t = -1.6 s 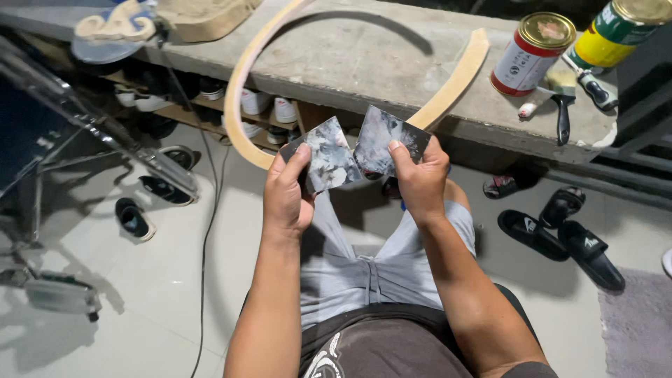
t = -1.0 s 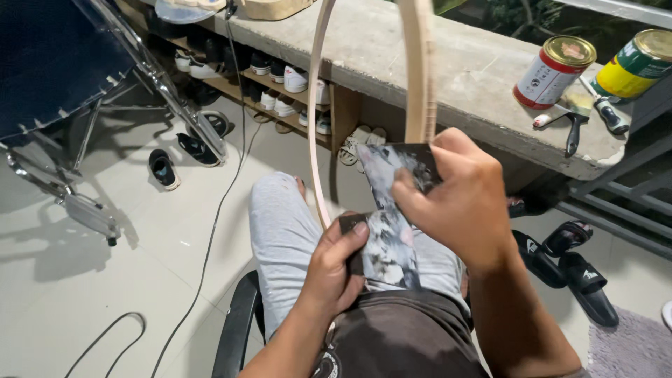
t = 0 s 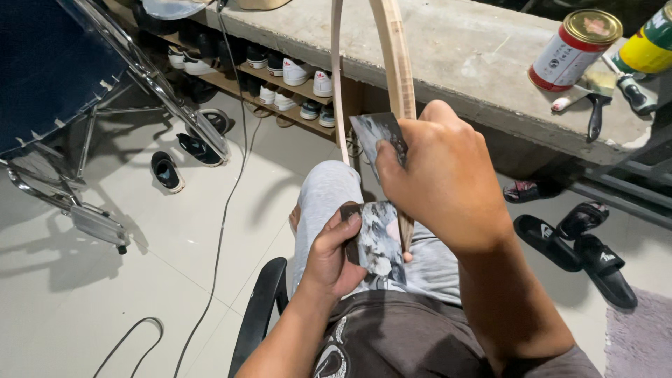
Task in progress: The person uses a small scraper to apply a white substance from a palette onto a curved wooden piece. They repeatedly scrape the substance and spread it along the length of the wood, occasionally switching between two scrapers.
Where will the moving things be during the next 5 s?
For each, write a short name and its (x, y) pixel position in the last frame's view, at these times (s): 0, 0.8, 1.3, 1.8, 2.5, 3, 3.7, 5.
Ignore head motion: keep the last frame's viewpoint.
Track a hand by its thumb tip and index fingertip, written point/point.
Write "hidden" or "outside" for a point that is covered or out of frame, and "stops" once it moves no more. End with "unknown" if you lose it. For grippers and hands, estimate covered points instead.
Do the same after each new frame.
curved wooden piece: (403, 100) (428, 218) (381, 211) (414, 255) (437, 197) (424, 164) stops
metal scraper with thick white putty: (376, 242) (323, 195) (306, 226) (358, 255) (368, 220) (360, 199) (365, 194) (383, 180)
smeared metal scraper: (375, 139) (370, 98) (309, 98) (347, 150) (390, 208) (407, 198) (447, 174) (428, 168)
left hand: (364, 220)/(377, 215) (302, 182)/(305, 167) (286, 218)/(296, 201) (338, 238)/(338, 228) (352, 212)/(351, 206) (344, 195)/(343, 189) (348, 184)/(347, 185) (375, 163)/(375, 160)
right hand: (386, 144)/(412, 160) (381, 112)/(401, 118) (325, 100)/(328, 104) (367, 174)/(369, 175) (394, 217)/(397, 216) (409, 203)/(411, 204) (458, 175)/(455, 174) (458, 185)/(420, 176)

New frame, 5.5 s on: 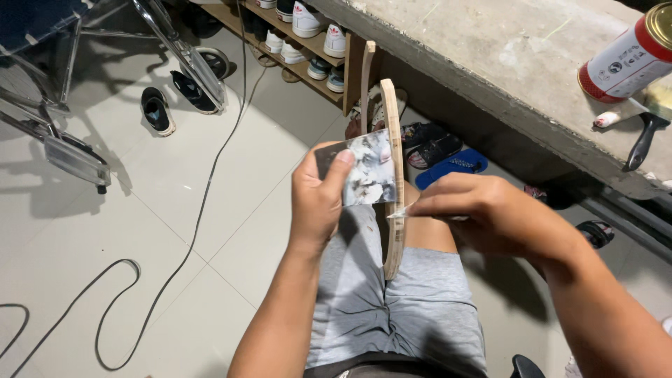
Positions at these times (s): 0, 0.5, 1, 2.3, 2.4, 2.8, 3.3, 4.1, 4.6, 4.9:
curved wooden piece: (398, 189) (389, 120) (383, 116) (391, 129) (392, 129) (396, 125) (397, 123) (400, 121) (397, 129) (396, 133)
metal scraper with thick white putty: (360, 170) (408, 191) (409, 194) (414, 202) stops
smeared metal scraper: (418, 214) (443, 99) (434, 91) (413, 78) (416, 79) (426, 67) (416, 72) (432, 104) (422, 72) (413, 72)
left hand: (348, 155)/(347, 150) (407, 176)/(416, 164) (407, 180)/(412, 178) (409, 187)/(413, 182) (409, 187)/(412, 183) (410, 184)/(419, 174) (410, 184)/(420, 172) (410, 183)/(423, 169) (412, 185)/(421, 174) (413, 186)/(414, 187)
right hand: (439, 210)/(411, 213) (451, 103)/(434, 84) (442, 91)/(420, 85) (430, 77)/(400, 85) (437, 80)/(402, 85) (448, 66)/(415, 71) (432, 73)/(399, 72) (429, 101)/(431, 97) (442, 70)/(410, 66) (424, 70)/(400, 73)

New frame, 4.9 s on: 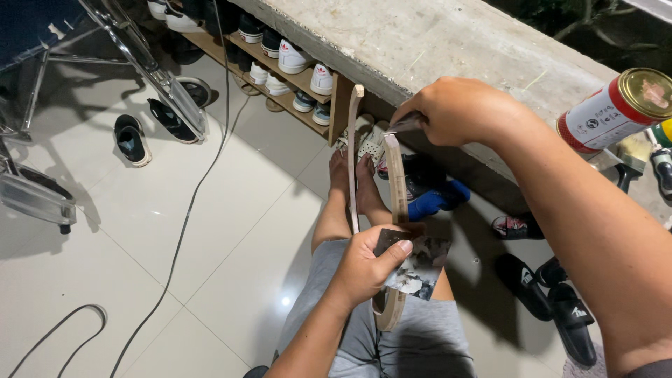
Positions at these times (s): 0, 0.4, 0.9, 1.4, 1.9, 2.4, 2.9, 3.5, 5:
smeared metal scraper: (406, 124) (405, 127) (402, 142) (422, 140) (408, 131) (421, 159) (416, 146) (416, 128) (412, 150)
left hand: (410, 242)/(410, 243) (417, 239)/(414, 245) (416, 240)/(415, 243) (410, 243)/(422, 227) (418, 243)/(422, 240) (408, 243)/(421, 229) (409, 242)/(414, 239) (410, 241)/(415, 236) (413, 239)/(418, 228)
right hand: (418, 124)/(393, 124) (424, 130)/(393, 129) (425, 143)/(400, 140) (442, 139)/(407, 141) (426, 131)/(395, 132) (450, 154)/(408, 157) (448, 151)/(399, 139) (444, 133)/(404, 123) (432, 145)/(412, 157)

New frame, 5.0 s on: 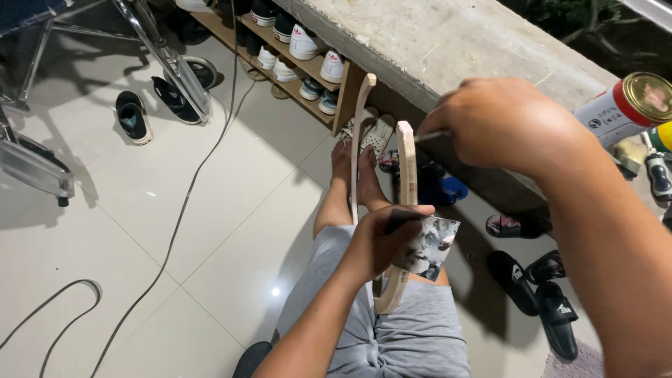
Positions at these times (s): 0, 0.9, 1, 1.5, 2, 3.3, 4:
curved wooden piece: (408, 195) (405, 200) (403, 198) (397, 201) (403, 206) stops
metal scraper with thick white putty: (424, 244) (415, 249) (411, 248) (401, 248) (406, 254) (386, 253) (388, 253)
smeared metal scraper: (433, 135) (423, 163) (420, 177) (417, 138) (417, 182) (421, 127) (415, 134)
left hand: (426, 223)/(431, 213) (415, 229)/(423, 214) (409, 226)/(418, 210) (392, 228)/(394, 219) (410, 229)/(408, 225) (381, 232)/(382, 221) (384, 231)/(385, 223)
right hand: (454, 131)/(431, 143) (442, 176)/(413, 146) (440, 190)/(415, 165) (444, 156)/(414, 134) (445, 183)/(406, 177) (437, 138)/(415, 124) (437, 148)/(406, 132)

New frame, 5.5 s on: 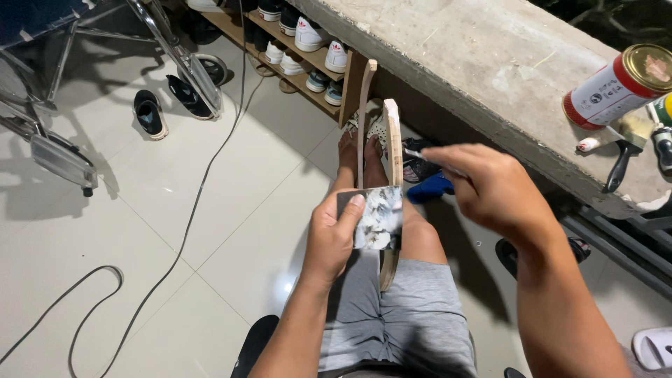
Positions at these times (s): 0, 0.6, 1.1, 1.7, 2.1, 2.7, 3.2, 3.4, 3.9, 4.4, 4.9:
curved wooden piece: (397, 178) (395, 179) (395, 180) (396, 191) stops
metal scraper with thick white putty: (373, 217) (386, 220) (388, 220) (387, 234) (387, 234) (387, 231) (394, 235) stops
smeared metal scraper: (428, 159) (411, 127) (404, 129) (413, 172) (444, 141) (421, 141) (434, 142) (432, 126) (407, 129) (415, 125) (407, 135)
left hand: (360, 199)/(368, 200) (375, 199)/(380, 193) (377, 200)/(383, 195) (379, 211)/(385, 208) (377, 213)/(384, 210) (376, 210)/(383, 208) (384, 213)/(391, 211) (384, 212)/(390, 210) (386, 215)/(390, 216) (384, 212)/(390, 209) (384, 212)/(390, 208)
right hand: (454, 173)/(426, 155) (430, 136)/(407, 121) (423, 142)/(401, 134) (429, 188)/(404, 171) (446, 151)/(444, 127) (419, 142)/(415, 124) (451, 154)/(434, 134) (449, 140)/(415, 127) (412, 149)/(390, 150) (445, 147)/(412, 124) (436, 140)/(404, 132)

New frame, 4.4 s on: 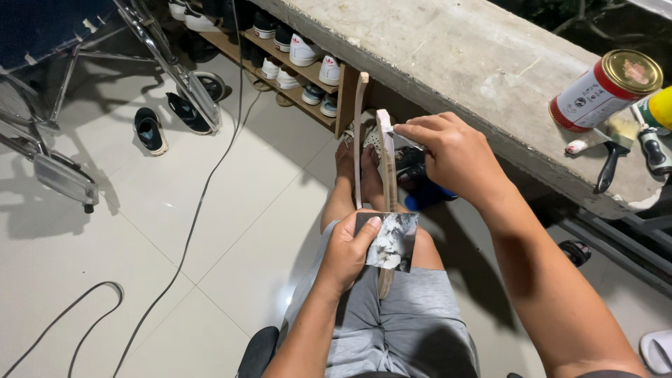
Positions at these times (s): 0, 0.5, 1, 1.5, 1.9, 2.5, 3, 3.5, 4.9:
smeared metal scraper: (403, 132) (396, 141) (403, 163) (409, 151) (398, 145) (406, 126) (398, 136) (407, 199) (413, 157)
right hand: (434, 152)/(401, 132) (424, 146)/(393, 139) (425, 170)/(397, 163) (434, 157)/(401, 145) (421, 148)/(392, 141) (432, 138)/(397, 122) (421, 142)/(391, 132) (434, 208)/(399, 197) (412, 163)/(407, 144)

